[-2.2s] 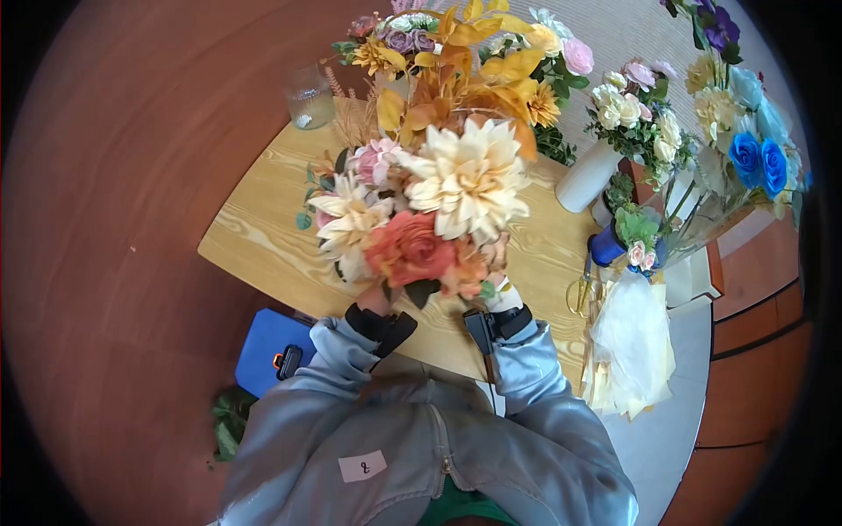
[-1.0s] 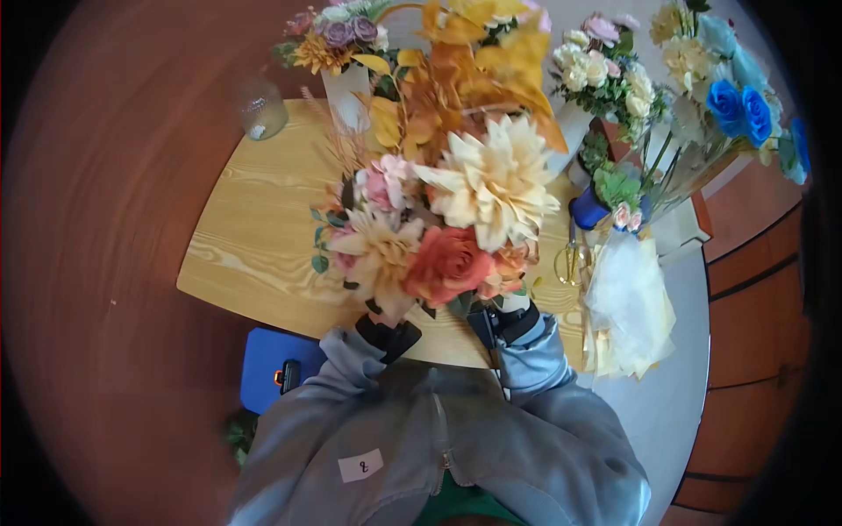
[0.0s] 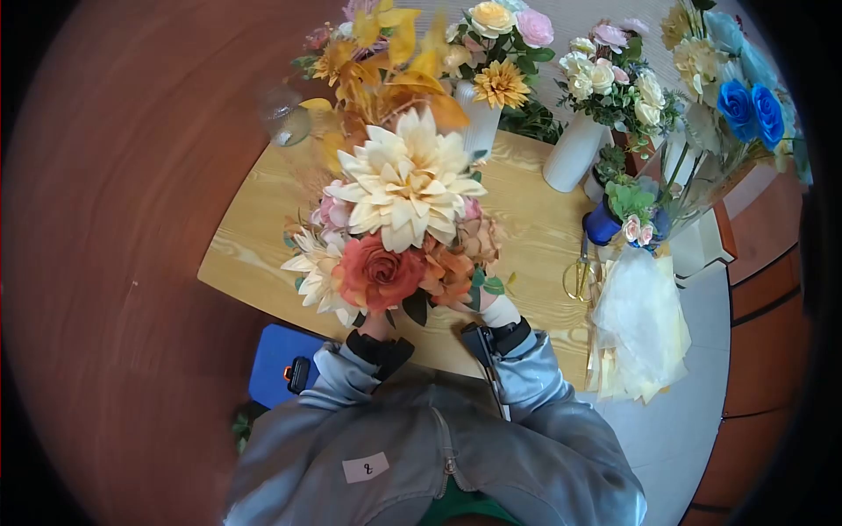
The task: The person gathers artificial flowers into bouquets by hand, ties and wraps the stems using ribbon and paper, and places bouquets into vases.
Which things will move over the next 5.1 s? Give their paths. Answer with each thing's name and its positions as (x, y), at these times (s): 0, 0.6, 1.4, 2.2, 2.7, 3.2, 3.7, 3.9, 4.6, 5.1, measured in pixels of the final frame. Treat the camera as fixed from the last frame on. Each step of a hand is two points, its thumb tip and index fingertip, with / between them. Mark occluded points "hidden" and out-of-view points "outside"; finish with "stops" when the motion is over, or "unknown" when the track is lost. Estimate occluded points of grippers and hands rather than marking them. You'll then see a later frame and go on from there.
cream, coral and pink flower bouquet: (392, 217) (298, 232) (330, 210) (333, 203) stops
translucent white wrapping sheet: (638, 316) (638, 316) (638, 316) (638, 316) (638, 316) (633, 298) (613, 273) (588, 264) (491, 249) (465, 255)
left hand: (402, 280)/(412, 266) (339, 256)/(339, 265) (365, 235)/(366, 245) (521, 245)/(520, 236) (596, 314)/(589, 309) (618, 289)/(617, 289) (560, 225)/(585, 226) (526, 214)/(549, 213) (419, 210)/(423, 215) (406, 219)/(398, 204)
right hand: (431, 293)/(421, 277) (361, 291)/(350, 273) (382, 265)/(375, 249) (561, 270)/(561, 252) (624, 316)/(625, 293) (637, 318)/(640, 300) (650, 322)/(653, 312) (653, 317)/(659, 307) (527, 275)/(525, 261) (487, 266)/(485, 254)

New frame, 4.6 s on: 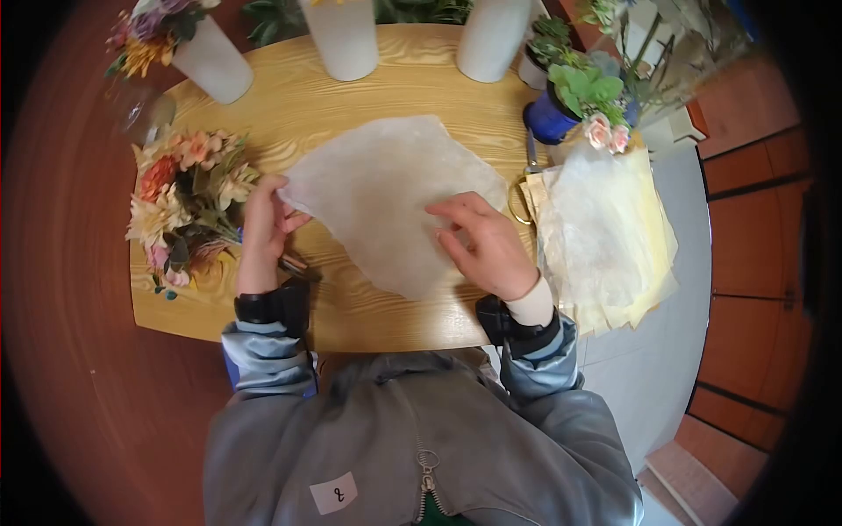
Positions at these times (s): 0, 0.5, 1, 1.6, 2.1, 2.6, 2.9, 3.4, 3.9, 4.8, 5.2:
cream, coral and pink flower bouquet: (195, 208) (195, 208) (195, 208) (196, 209) (196, 201) (183, 200) (189, 196) (193, 191) (233, 176) (267, 156) (272, 139)
translucent white wrapping sheet: (392, 197) (362, 213) (328, 213) (328, 213) (328, 213) (336, 206) (304, 218) (297, 228) (231, 299) stops
left hand: (285, 176)/(295, 178) (279, 188)/(266, 171) (246, 238)/(246, 255) (224, 223)/(230, 228) (224, 232)/(224, 240) (215, 230)/(215, 243) (218, 226)/(220, 235) (222, 225)/(224, 232) (265, 211)/(274, 224) (278, 202)/(294, 190) (279, 218)/(293, 207)
right hand: (446, 232)/(440, 211) (389, 229)/(384, 211) (296, 229)/(290, 212) (257, 264)/(253, 245) (321, 213)/(317, 194) (293, 256)/(287, 232) (285, 246)/(277, 227) (278, 267)/(275, 259) (269, 236)/(269, 215) (277, 217)/(284, 207) (290, 200)/(294, 194)

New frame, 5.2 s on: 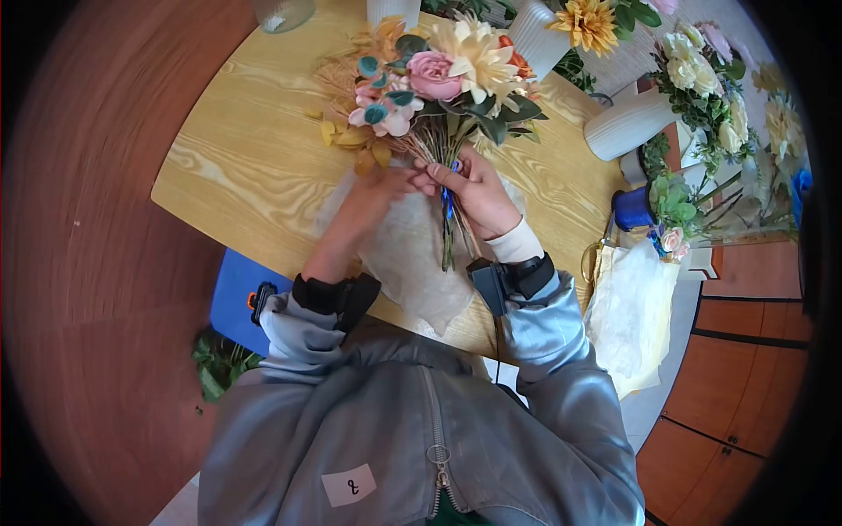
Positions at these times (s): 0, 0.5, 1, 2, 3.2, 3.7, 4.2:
cream, coral and pink flower bouquet: (437, 99) (448, 79) (441, 74) (399, 95) (384, 91) stops
translucent white wrapping sheet: (414, 243) (416, 240) (418, 243) (416, 255) (433, 275) stops
left hand: (406, 176)/(414, 173) (420, 254)/(424, 214) (414, 249)/(408, 190) (415, 247)/(385, 183) (400, 178)/(388, 173) (412, 173)/(403, 177) (412, 167)/(399, 177)
right hand: (433, 167)/(434, 162) (446, 145)/(440, 138) (438, 140)/(446, 140) (399, 158)/(405, 153) (393, 160)/(400, 147) (415, 166)/(412, 151) (425, 185)/(415, 173)

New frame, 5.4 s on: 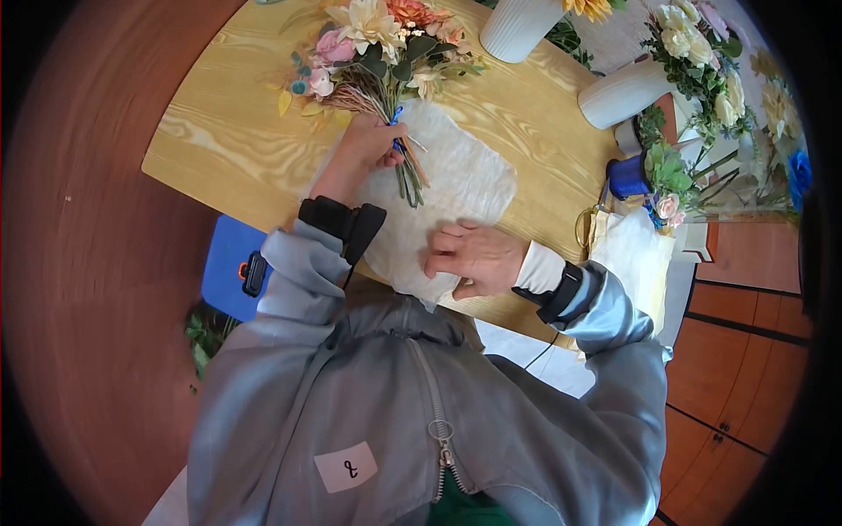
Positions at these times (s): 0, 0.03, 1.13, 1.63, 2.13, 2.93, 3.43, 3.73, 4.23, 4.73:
translucent white wrapping sheet: (432, 210) (432, 210) (407, 169) (410, 170) (411, 170) (406, 172) (410, 173) (410, 173) (419, 167) (432, 156)
left hand: (407, 127)/(393, 135) (407, 127)/(393, 135) (402, 132)/(395, 137) (400, 132)/(396, 132) (380, 115)/(393, 123) (387, 139)/(391, 133) (390, 128)/(387, 123) stops
right hand: (462, 295)/(440, 273) (461, 294)/(441, 272) (401, 126)/(401, 122) (404, 127)/(395, 120) (402, 124)/(405, 122) (399, 125)/(401, 126) (399, 125)/(401, 126) (401, 124)/(401, 125) (430, 145)/(420, 125) (504, 130)/(496, 115)

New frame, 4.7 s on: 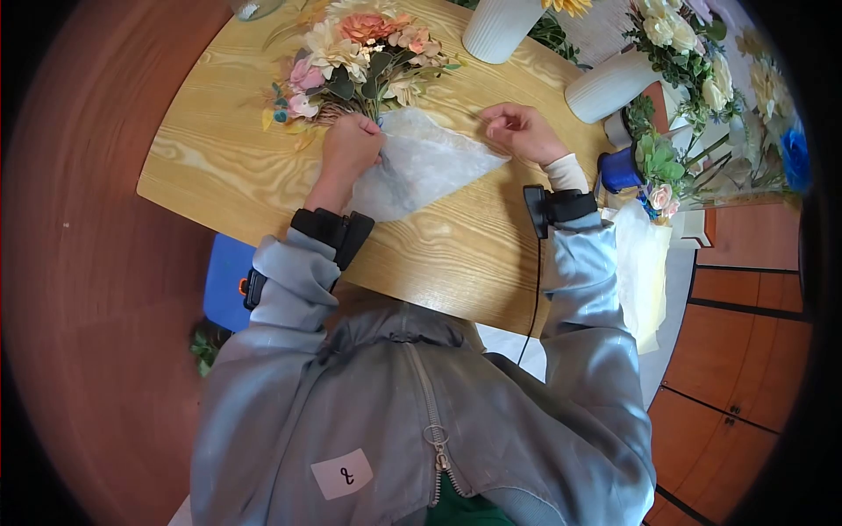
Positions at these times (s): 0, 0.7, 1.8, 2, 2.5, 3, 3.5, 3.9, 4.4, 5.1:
translucent white wrapping sheet: (418, 164) (411, 164) (382, 169) (380, 166) (374, 176) stops
left hand: (381, 138)/(374, 136) (381, 139)/(378, 140) (362, 126)/(373, 132) (363, 127)/(371, 130) (377, 137)/(374, 137) (381, 138)/(375, 137) (378, 138)/(373, 137) (386, 137)/(377, 141) (375, 148)/(368, 151) (349, 145)/(336, 136)
right hand: (490, 133)/(481, 118) (449, 142)/(445, 142) (395, 148)/(412, 124) (399, 183)/(404, 155) (390, 197)/(383, 190) (391, 177)/(378, 177) (390, 194)/(379, 186) (389, 193)/(377, 187) (391, 178)/(377, 162) (381, 163)/(397, 131)

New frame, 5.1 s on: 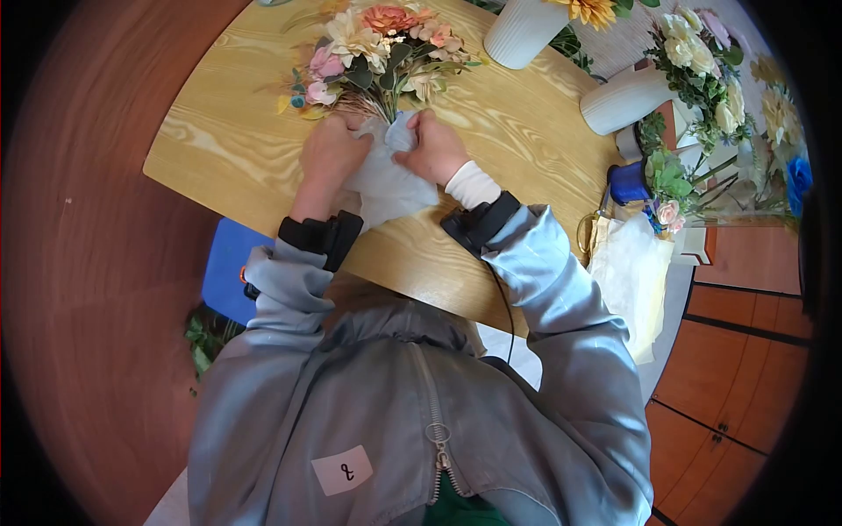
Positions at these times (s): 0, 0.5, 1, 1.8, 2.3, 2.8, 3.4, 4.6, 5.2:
cream, coral and pink flower bouquet: (378, 66) (374, 62) (382, 58) (380, 52) (391, 56) (387, 57) (386, 56) (377, 56) (341, 46)
translucent white wrapping sheet: (388, 178) (385, 179) (381, 184) (395, 163) (417, 159) (413, 160) (411, 158) (408, 147) (395, 146)
left hand: (366, 138)/(353, 128) (365, 148)/(349, 152) (369, 175)/(359, 168) (382, 135)/(396, 141) (395, 134)/(410, 136) (375, 106)/(412, 128) (381, 123)/(382, 125) (393, 124)/(405, 125) (365, 118)/(389, 126)
right hand: (397, 158)/(414, 127) (393, 154)/(406, 153) (395, 155)/(398, 152) (395, 151)/(391, 146) (404, 147)/(394, 146) (404, 148)/(388, 150) (401, 137)/(396, 138) (421, 137)/(419, 135) (417, 126)/(419, 131)

